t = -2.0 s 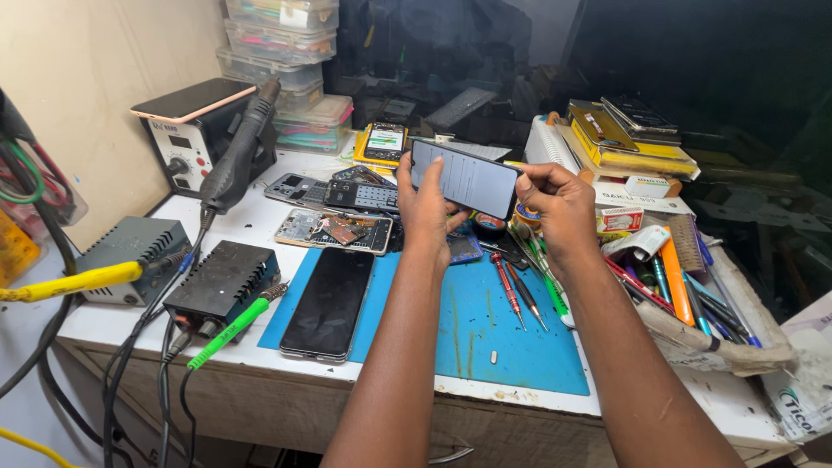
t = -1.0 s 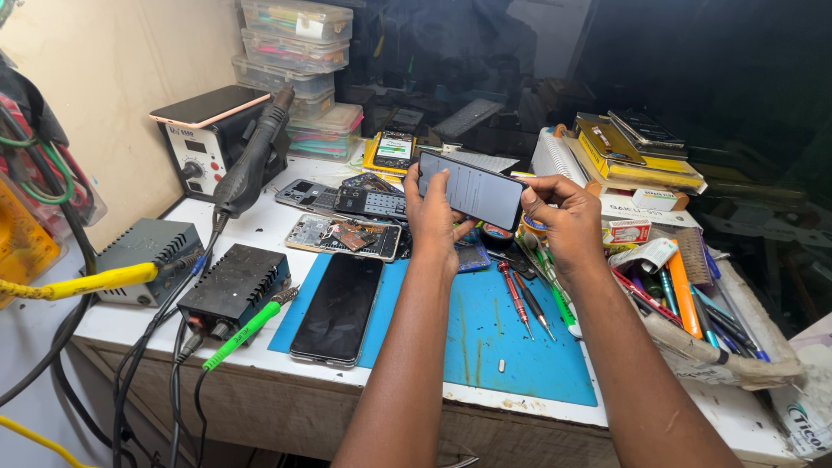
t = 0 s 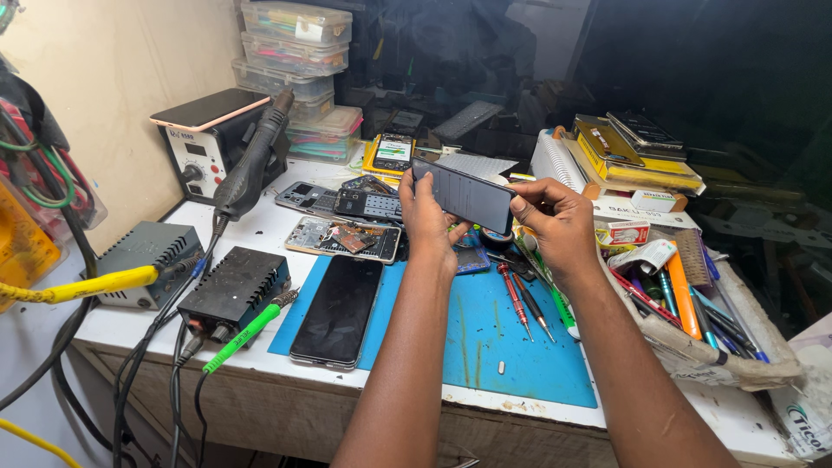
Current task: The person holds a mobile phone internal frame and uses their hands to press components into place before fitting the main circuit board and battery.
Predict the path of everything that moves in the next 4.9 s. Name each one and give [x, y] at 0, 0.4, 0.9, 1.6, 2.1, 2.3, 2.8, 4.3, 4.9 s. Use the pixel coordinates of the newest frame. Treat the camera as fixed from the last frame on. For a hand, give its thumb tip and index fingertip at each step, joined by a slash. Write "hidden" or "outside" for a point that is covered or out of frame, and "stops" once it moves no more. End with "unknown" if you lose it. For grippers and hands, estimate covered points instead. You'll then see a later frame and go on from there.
left hand: [426, 175]/[413, 170] [434, 157]/[413, 163] [402, 165]/[439, 157] [412, 161]/[442, 145] [431, 161]/[468, 141] [439, 166]/[479, 148] [441, 164]/[482, 154] [435, 172]/[476, 166] [433, 176]/[470, 169]
right hand: [510, 201]/[509, 191] [504, 208]/[505, 189] [461, 243]/[466, 215] [450, 253]/[469, 218] [448, 258]/[464, 226] [447, 258]/[460, 231] [450, 261]/[457, 243] [454, 255]/[461, 232] [454, 251]/[465, 231]

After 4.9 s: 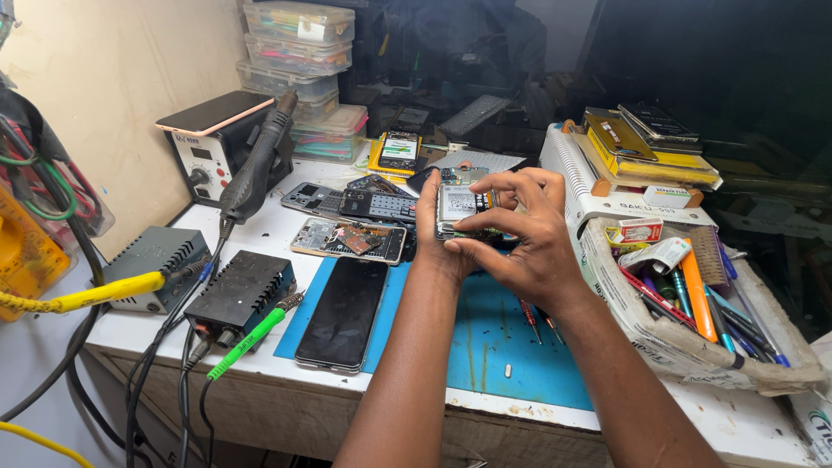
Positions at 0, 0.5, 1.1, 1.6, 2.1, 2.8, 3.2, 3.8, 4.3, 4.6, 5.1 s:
smartphone with exposed internals: [464, 203] [465, 195] [501, 177] [498, 180] [498, 181] [487, 186] [487, 183] [486, 181] [475, 177] [476, 182] [477, 184]
left hand: [431, 174]/[469, 166] [417, 170]/[470, 166] [453, 169]/[471, 178] [463, 164]/[457, 176] [468, 173]/[450, 177] [452, 160]/[469, 171] [452, 157]/[487, 173] [451, 156]/[491, 174] [437, 149]/[470, 135] [436, 149]/[478, 130] [436, 148]/[481, 132]
right hand: [452, 252]/[462, 231] [468, 226]/[475, 207] [554, 168]/[549, 161] [552, 168]/[543, 162] [551, 170]/[543, 164] [522, 187]/[521, 180] [513, 192]/[517, 182] [512, 193]/[516, 188] [480, 223]/[491, 207] [465, 238]/[480, 217] [461, 245]/[478, 222]

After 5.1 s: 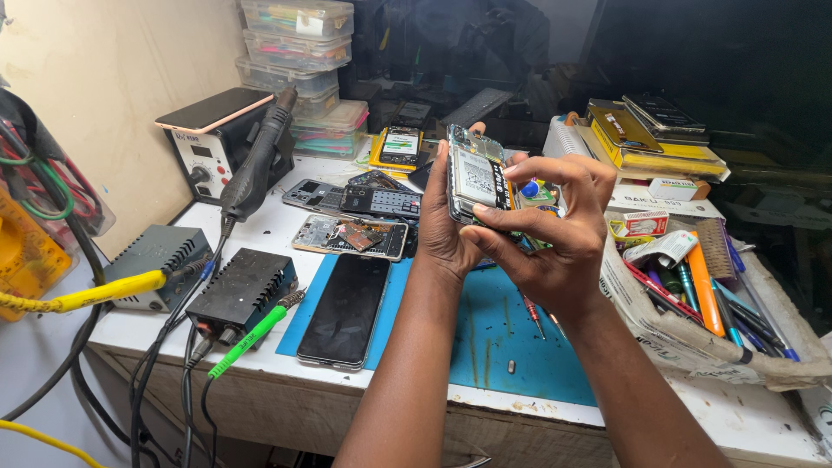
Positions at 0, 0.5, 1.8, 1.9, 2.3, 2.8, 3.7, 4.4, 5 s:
left hand: [437, 143]/[482, 125] [437, 144]/[480, 124] [447, 140]/[491, 130] [447, 143]/[490, 133] [450, 143]/[495, 135] [452, 144]/[495, 135] [454, 145]/[494, 137] stops
right hand: [463, 241]/[480, 218] [468, 233]/[490, 215] [470, 229]/[491, 225] [472, 229]/[489, 226] [476, 226]/[492, 228] [474, 228]/[490, 228] [475, 225]/[488, 200] [482, 218]/[496, 194] [481, 220]/[494, 197]

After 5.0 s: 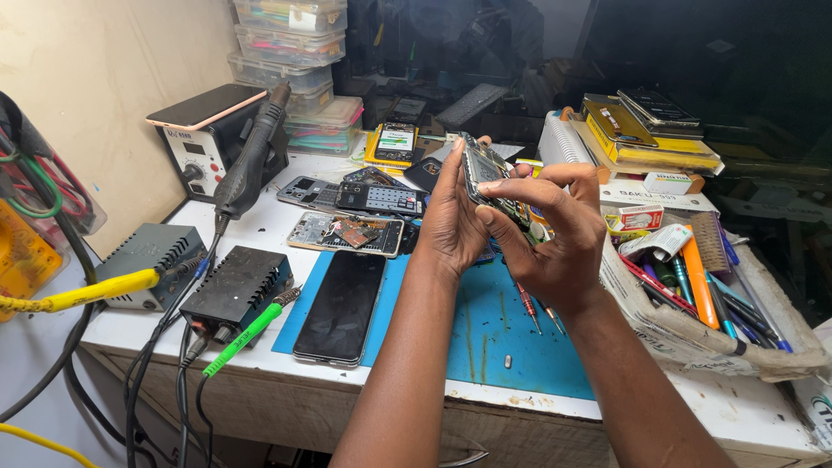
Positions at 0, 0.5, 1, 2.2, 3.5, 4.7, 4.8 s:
left hand: [453, 143]/[492, 140] [453, 143]/[491, 140] [454, 145]/[491, 139] [449, 143]/[487, 144] [448, 147]/[481, 149] [451, 148]/[484, 156] [451, 149]/[483, 156]

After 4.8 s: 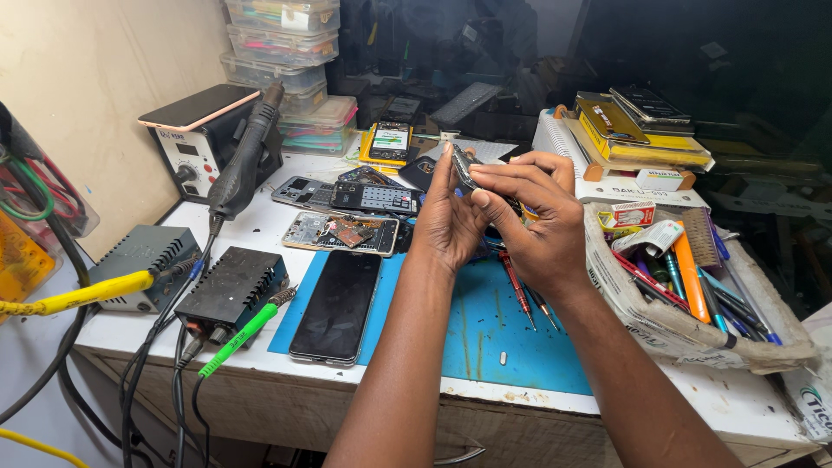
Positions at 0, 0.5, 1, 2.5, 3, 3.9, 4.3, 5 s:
right hand: [475, 200]/[476, 180] [476, 198]/[476, 182] [476, 198]/[476, 180] [480, 196]/[479, 177] [472, 203]/[475, 183] [485, 192]/[480, 174] [489, 187]/[483, 170] [496, 182]/[490, 167]

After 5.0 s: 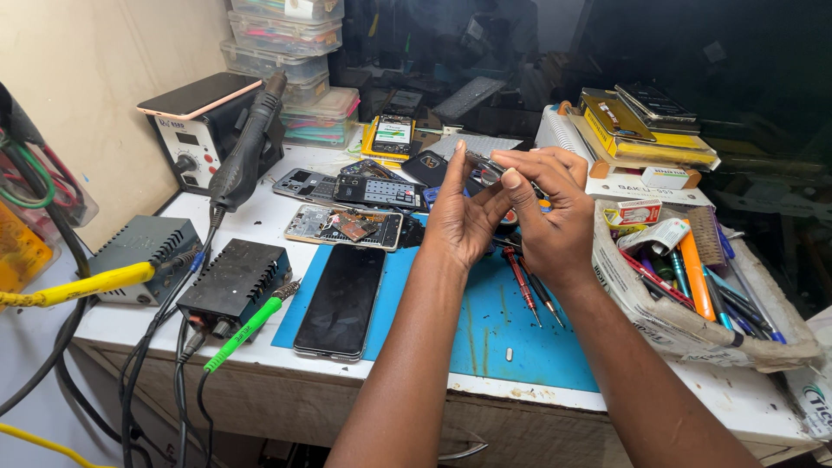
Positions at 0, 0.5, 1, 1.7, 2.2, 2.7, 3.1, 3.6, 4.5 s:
smartphone with exposed internals: [486, 169] [496, 168] [497, 171] [489, 177] [486, 181] [499, 186] [496, 181] [468, 159] [469, 159]
left hand: [459, 145]/[489, 152] [458, 149]/[485, 164] [459, 149]/[485, 164] [458, 144]/[446, 160] [463, 143]/[453, 156] [480, 143]/[457, 160] [468, 138]/[444, 158] [422, 132]/[436, 134] [428, 119]/[454, 101]
right hand: [505, 176]/[499, 161] [535, 159]/[521, 151] [531, 158]/[517, 151] [540, 159]/[518, 162] [531, 172]/[518, 180] [524, 167]/[508, 175] [528, 182]/[521, 168] [581, 165]/[577, 151] [535, 157]/[516, 186]

